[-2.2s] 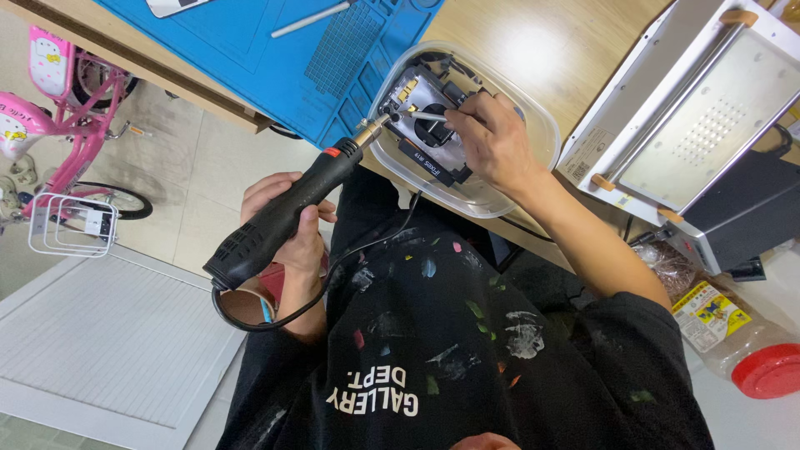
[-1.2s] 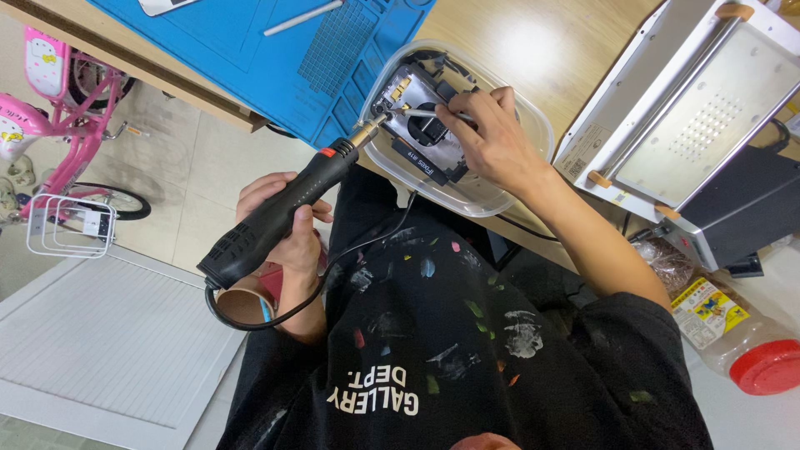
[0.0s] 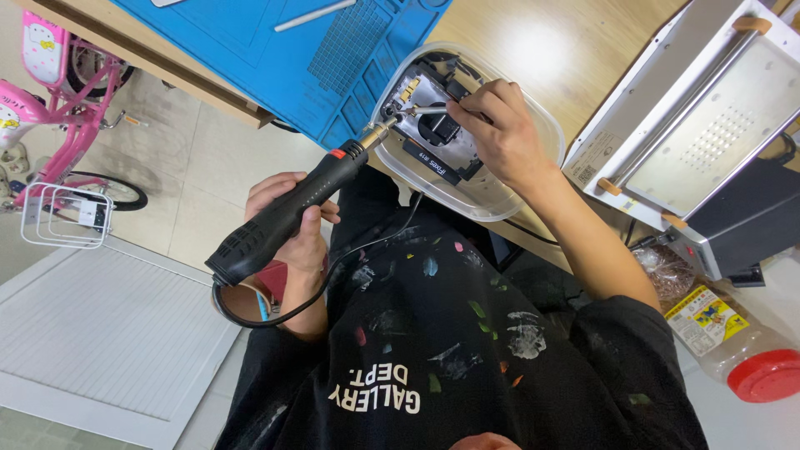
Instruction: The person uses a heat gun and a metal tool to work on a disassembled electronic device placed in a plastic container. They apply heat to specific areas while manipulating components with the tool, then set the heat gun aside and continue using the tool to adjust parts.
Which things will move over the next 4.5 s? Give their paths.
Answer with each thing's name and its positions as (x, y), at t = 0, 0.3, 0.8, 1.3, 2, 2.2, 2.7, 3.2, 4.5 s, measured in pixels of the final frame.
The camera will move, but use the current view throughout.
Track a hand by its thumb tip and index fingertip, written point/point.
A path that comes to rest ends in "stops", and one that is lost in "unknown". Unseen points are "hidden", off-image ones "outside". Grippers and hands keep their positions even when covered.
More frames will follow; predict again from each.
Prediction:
right hand: (468, 124)/(449, 105) (470, 119)/(450, 105) (462, 121)/(448, 111) (462, 111)/(449, 102) (475, 125)/(462, 111) (470, 124)/(461, 107) (467, 122)/(454, 108) (471, 119)/(447, 101) (454, 118)/(429, 102)

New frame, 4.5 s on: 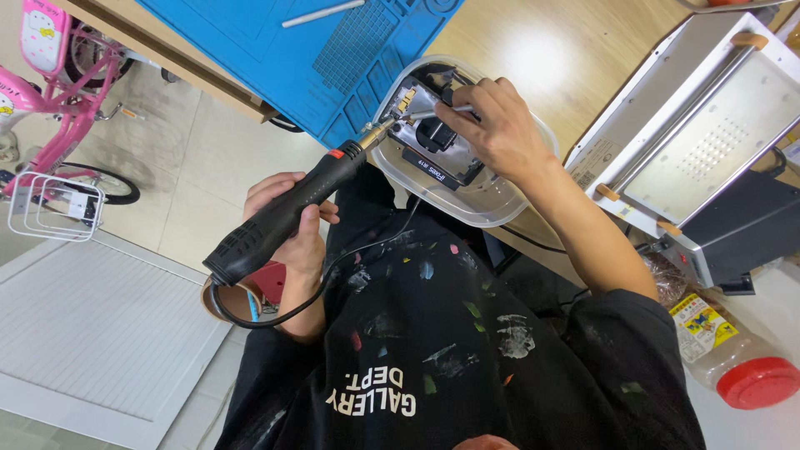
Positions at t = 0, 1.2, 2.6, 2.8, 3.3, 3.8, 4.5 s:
slim silver metal tool: (440, 112) (439, 118) (438, 105) (437, 108) (434, 107) (435, 107) (430, 129)
left hand: (314, 201)/(284, 182) (318, 210)/(287, 189) (306, 216)/(275, 195) stops
right hand: (459, 123)/(435, 106) (464, 130)/(439, 112) (460, 115)/(436, 101) (463, 116)/(432, 97) (452, 108)/(432, 97) (465, 116)/(432, 101) (446, 146)/(433, 117)

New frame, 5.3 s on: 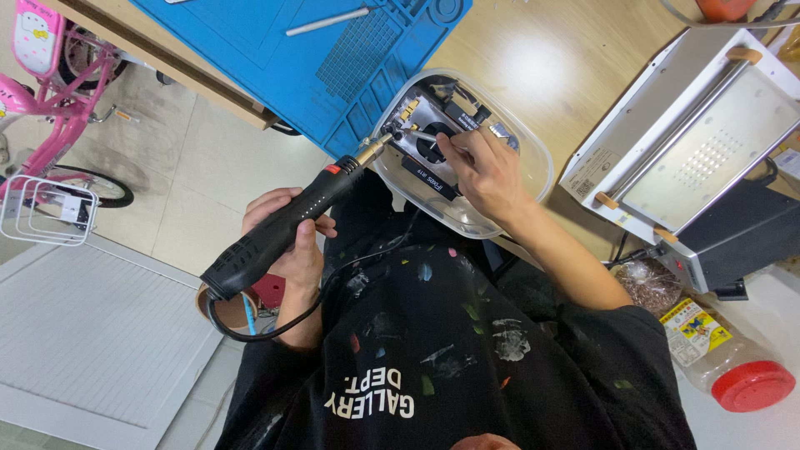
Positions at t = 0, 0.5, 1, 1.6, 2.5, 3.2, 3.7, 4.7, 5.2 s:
black heat gun: (286, 224) (288, 223) (289, 223) (283, 217) (279, 219) (280, 219) (281, 218) (297, 219) (308, 221)
slim silver metal tool: (436, 140) (435, 142) (440, 142) (432, 147) (438, 119) (434, 122) (437, 131) (452, 188) (500, 191)
left hand: (310, 222)/(280, 199) (310, 220)/(280, 198) (313, 218)/(281, 199) (306, 208)/(274, 192) (302, 211)/(271, 193) (300, 211)/(271, 195) (303, 211)/(272, 194) (319, 219)/(278, 187) (326, 234)/(287, 190)
right hand: (458, 150)/(437, 133) (454, 165)/(438, 137) (459, 154)/(440, 137) (455, 164)/(436, 141) (453, 124)/(437, 115) (453, 127)/(431, 113) (462, 144)/(437, 127) (453, 202)/(456, 191) (503, 198)/(508, 190)

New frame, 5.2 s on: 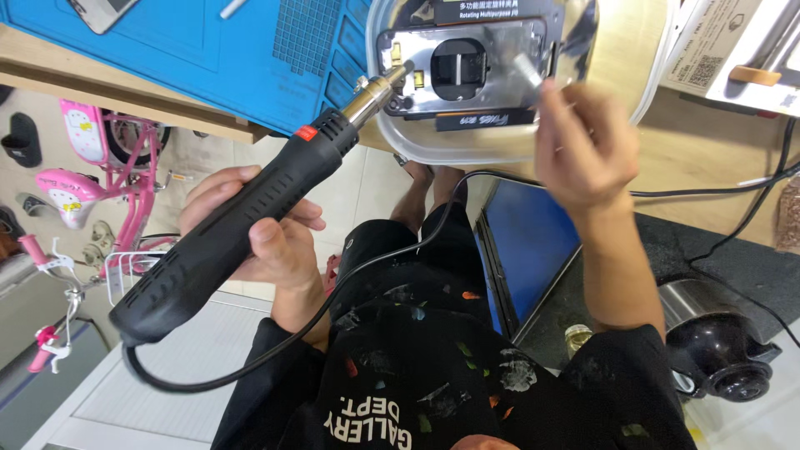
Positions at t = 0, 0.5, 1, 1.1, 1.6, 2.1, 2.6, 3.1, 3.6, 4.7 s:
black heat gun: (244, 219) (249, 221) (252, 239) (252, 239) (247, 243) (255, 252) (249, 261) (250, 253) stops
slim silver metal tool: (540, 82) (600, 111) (518, 83) (520, 83) (503, 62) (516, 61) (516, 54) (517, 52) (515, 56) (504, 56)
left hand: (259, 231)/(216, 186) (270, 239)/(231, 181) (261, 252)/(220, 215) (261, 260)/(206, 229) (295, 252)/(236, 214) (315, 245)/(259, 200) (315, 246)/(254, 194) (311, 243)/(256, 193) (312, 245)/(257, 196) (305, 238)/(250, 190)
right hand: (551, 93)/(549, 76) (599, 109)/(610, 95) (524, 75)/(500, 67) (537, 82)/(512, 70) (519, 64)/(504, 51) (527, 63)/(512, 50) (539, 58)/(519, 49) (546, 51)/(520, 44) (550, 51)/(520, 49) (527, 60)/(505, 55)

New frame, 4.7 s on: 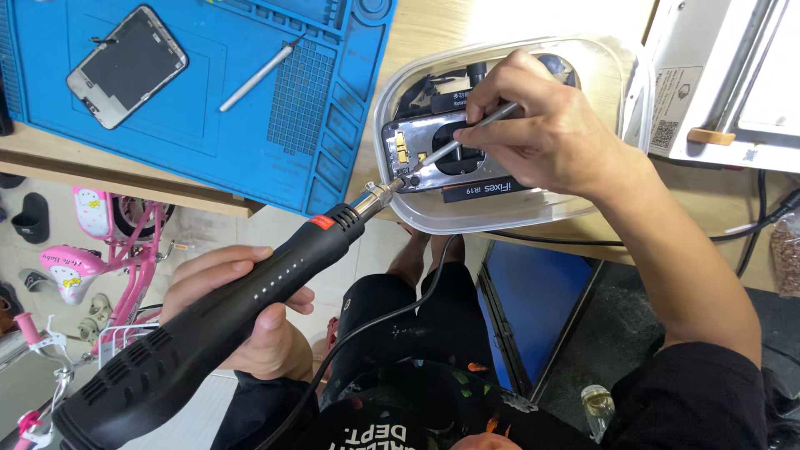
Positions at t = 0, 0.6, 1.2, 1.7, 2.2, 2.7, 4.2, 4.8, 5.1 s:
black heat gun: (225, 319) (227, 318) (220, 328) (226, 330) (230, 325) (235, 330) (240, 328) (239, 341) (245, 345)
slim silver metal tool: (462, 140) (450, 154) (448, 169) (449, 169) (476, 206) (473, 213) (469, 220) (446, 250) (448, 248)
left hand: (276, 307)/(233, 264) (294, 295)/(240, 260) (281, 320)/(228, 272) (286, 318)/(233, 275) (297, 323)/(250, 277) (300, 326)/(253, 281) (303, 332)/(253, 282) (293, 349)/(238, 296) (300, 338)/(253, 292)
right hand: (483, 142)/(462, 139) (482, 160)/(445, 156) (482, 172)/(450, 159) (470, 167)/(444, 160) (490, 209)/(477, 204) (481, 215)/(472, 212) (472, 224)/(461, 215) (453, 268)/(447, 242) (446, 258)/(443, 238)

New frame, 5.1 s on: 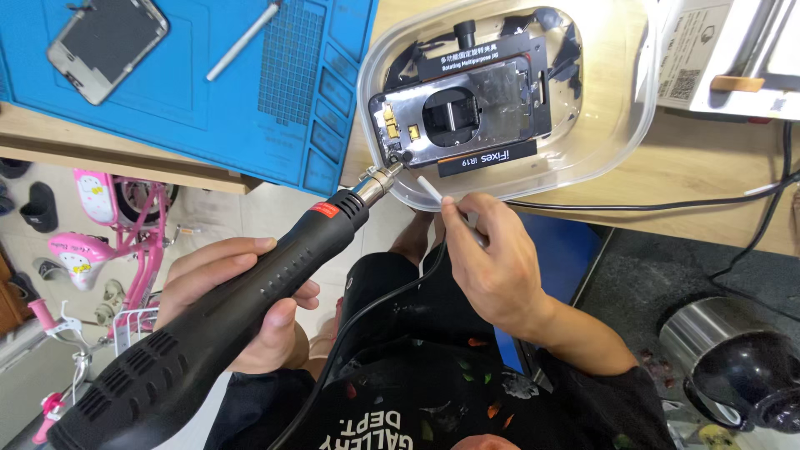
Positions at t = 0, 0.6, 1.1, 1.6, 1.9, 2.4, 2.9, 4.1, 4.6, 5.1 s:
black heat gun: (225, 315) (224, 313) (217, 311) (219, 312) (217, 314) (219, 320) (220, 312) (253, 280) (248, 286) (236, 295)
slim silver metal tool: (450, 207) (448, 191) (446, 191) (450, 187) (452, 188) (448, 179) (443, 180) (608, 136) hidden hidden
clear plastic container: (510, 103) (510, 103) (510, 103) (510, 103) (510, 103) (510, 103) (510, 103) (510, 103) (534, 96) (535, 102)
black jig with clamped phone housing: (456, 115) (456, 115) (456, 115) (456, 115) (456, 115) (456, 115) (456, 115) (456, 115) (512, 111) (513, 114)
left hand: (285, 306)/(234, 258) (282, 300)/(224, 255) (268, 303)/(213, 259) (268, 300)/(212, 257) (267, 307)/(210, 261) (277, 309)/(215, 262) (282, 299)/(218, 252) (310, 260)/(241, 228) (305, 260)/(232, 232) (294, 265)/(214, 237)
right hand: (448, 219)/(444, 196) (458, 231)/(447, 178) (462, 228)/(447, 176) (464, 215)/(447, 174) (467, 216)/(448, 176) (470, 208)/(447, 166) (469, 212)/(444, 165) (604, 148)/(614, 148) (523, 179)/(587, 41) (533, 180)/(538, 31)

